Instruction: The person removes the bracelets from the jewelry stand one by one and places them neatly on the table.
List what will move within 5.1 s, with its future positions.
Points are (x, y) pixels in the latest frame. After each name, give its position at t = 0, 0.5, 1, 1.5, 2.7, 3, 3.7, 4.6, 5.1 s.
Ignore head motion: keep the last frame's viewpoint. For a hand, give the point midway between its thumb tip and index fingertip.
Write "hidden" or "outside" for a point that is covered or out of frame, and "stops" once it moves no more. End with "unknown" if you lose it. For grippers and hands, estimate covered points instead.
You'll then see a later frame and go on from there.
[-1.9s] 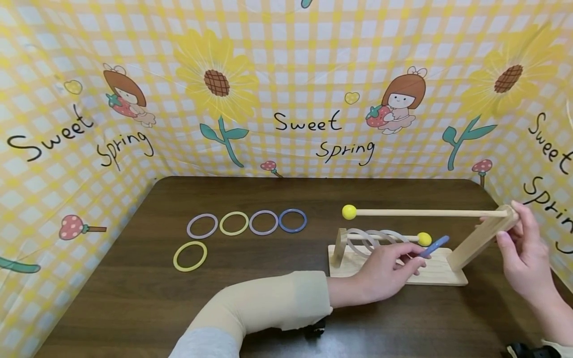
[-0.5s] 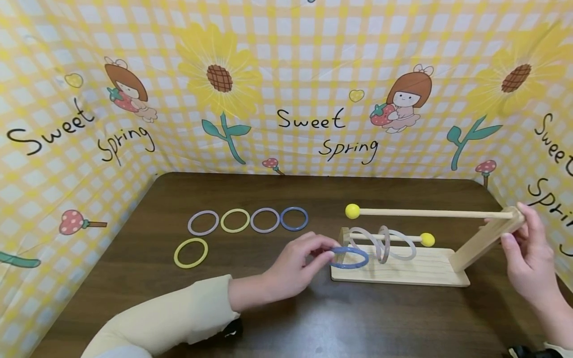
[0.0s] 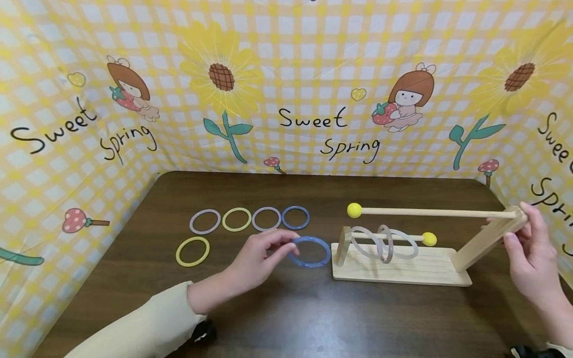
blue bracelet: (309, 252) (274, 250) (248, 245) (237, 245) (228, 250) stops
left hand: (289, 243) (257, 236) (234, 233) (225, 233) (225, 236) (224, 235) (237, 231) (334, 248) (371, 262)

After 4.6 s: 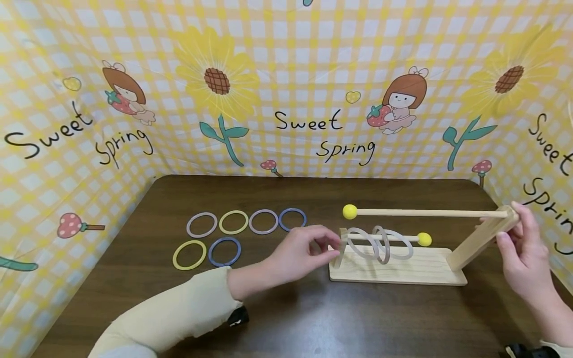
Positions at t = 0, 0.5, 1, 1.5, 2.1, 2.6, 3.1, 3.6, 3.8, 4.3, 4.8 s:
translucent white bracelet: (397, 244) (397, 244) (397, 244) (397, 244) (397, 243) (403, 246) (414, 244) (429, 243) (437, 244) (443, 247) (446, 252)
left hand: (330, 249) (367, 263) (391, 263) (395, 261) (398, 261) (399, 263) (406, 260) (421, 259) (426, 259) (428, 259) (425, 263)

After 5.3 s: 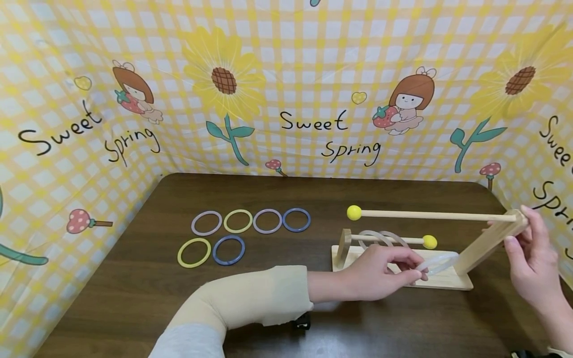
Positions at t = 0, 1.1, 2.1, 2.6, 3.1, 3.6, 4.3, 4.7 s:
translucent white bracelet: (437, 263) (363, 255) (283, 229) (269, 239) (265, 245) (265, 248) stops
left hand: (411, 272) (335, 254) (263, 225) (255, 227) (254, 231) stops

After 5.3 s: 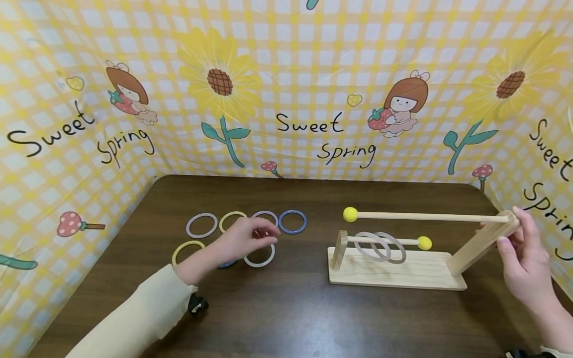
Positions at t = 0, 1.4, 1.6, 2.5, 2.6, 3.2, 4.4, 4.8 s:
gray-brown bracelet: (390, 248) (390, 248) (390, 248) (390, 248) (392, 247) (400, 250) (434, 260) (429, 275)
left hand: (269, 238) (370, 273) (377, 271) (391, 263) (394, 264) (396, 263) (415, 272) (405, 285)

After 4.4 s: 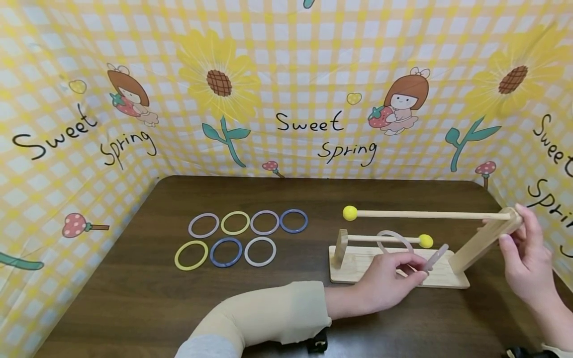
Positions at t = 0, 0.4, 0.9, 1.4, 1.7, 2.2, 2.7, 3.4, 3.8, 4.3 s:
gray-brown bracelet: (435, 259) (430, 274) (403, 288) (366, 278) (334, 263) (302, 242) (295, 229) (293, 243) (291, 248) (290, 249)
left hand: (416, 270) (406, 283) (379, 283) (341, 272) (312, 258) (282, 235) (278, 220) (284, 227) (284, 232) (285, 235)

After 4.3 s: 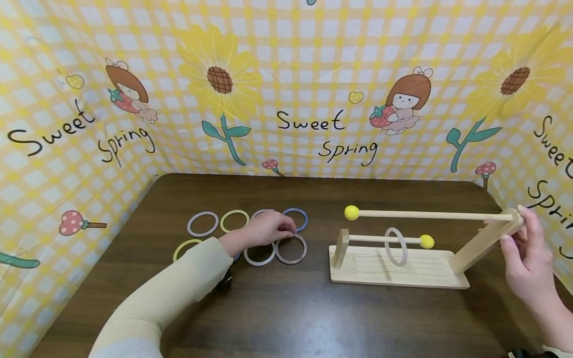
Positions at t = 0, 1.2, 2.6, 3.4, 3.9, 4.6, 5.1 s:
pale pink translucent bracelet: (396, 247) (396, 247) (396, 247) (396, 247) (396, 247) (410, 245) (429, 246)
left hand: (285, 235) (295, 240) (358, 267) (385, 262) (393, 262) (403, 258) (414, 258)

